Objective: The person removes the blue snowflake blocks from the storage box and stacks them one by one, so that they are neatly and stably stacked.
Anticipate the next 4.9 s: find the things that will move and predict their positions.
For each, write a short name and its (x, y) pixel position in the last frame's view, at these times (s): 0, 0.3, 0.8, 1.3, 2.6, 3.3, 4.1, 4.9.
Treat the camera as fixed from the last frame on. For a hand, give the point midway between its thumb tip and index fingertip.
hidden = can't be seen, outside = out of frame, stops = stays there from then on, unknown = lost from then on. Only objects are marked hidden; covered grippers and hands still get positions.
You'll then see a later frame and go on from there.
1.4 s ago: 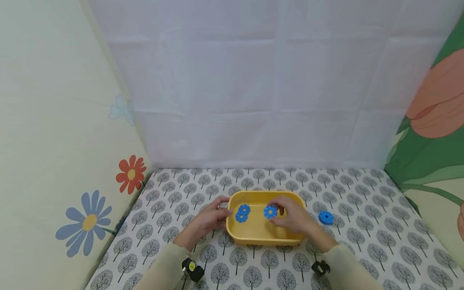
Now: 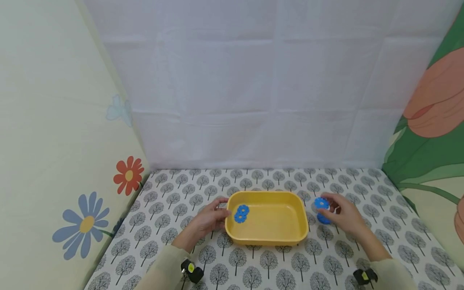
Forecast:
blue snowflake block: (321, 204) (326, 208) (327, 215) stops
right hand: (303, 201) (308, 205) (309, 212) (308, 214) (262, 198) (239, 202) (229, 209) (227, 210)

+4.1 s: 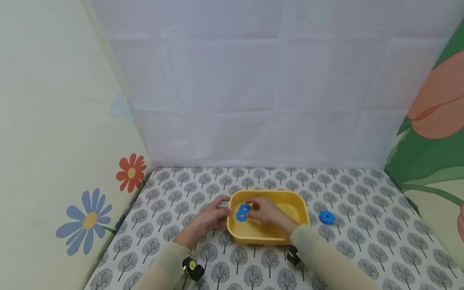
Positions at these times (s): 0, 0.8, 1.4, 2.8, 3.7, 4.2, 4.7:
blue snowflake block: (245, 209) (245, 210) (245, 212) (245, 212) (279, 202) (301, 199) (319, 205)
right hand: (230, 208) (228, 209) (225, 213) (227, 214) (261, 201) (284, 198) (300, 203)

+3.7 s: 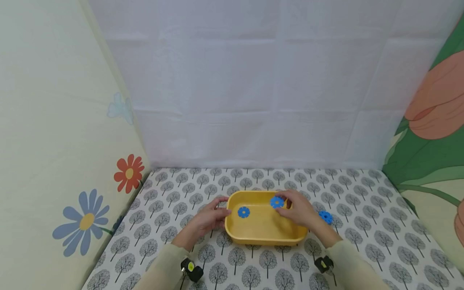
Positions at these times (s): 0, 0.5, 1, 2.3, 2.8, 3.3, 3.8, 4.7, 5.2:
blue snowflake block: (277, 202) (299, 200) (317, 205) (326, 213) stops
right hand: (260, 201) (282, 198) (299, 203) (307, 212) (306, 214) (306, 214) (305, 204) (254, 196) (238, 202)

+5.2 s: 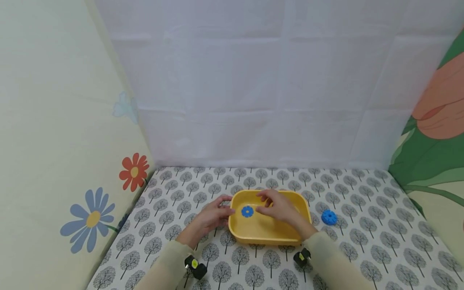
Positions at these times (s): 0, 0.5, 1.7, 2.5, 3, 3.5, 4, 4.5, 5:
blue snowflake block: (247, 212) (247, 212) (247, 212) (248, 214) (255, 209) (282, 199) (310, 199) (324, 205) (331, 211)
right hand: (241, 202) (233, 208) (231, 211) (231, 214) (237, 210) (264, 199) (291, 198) (305, 202) (312, 208)

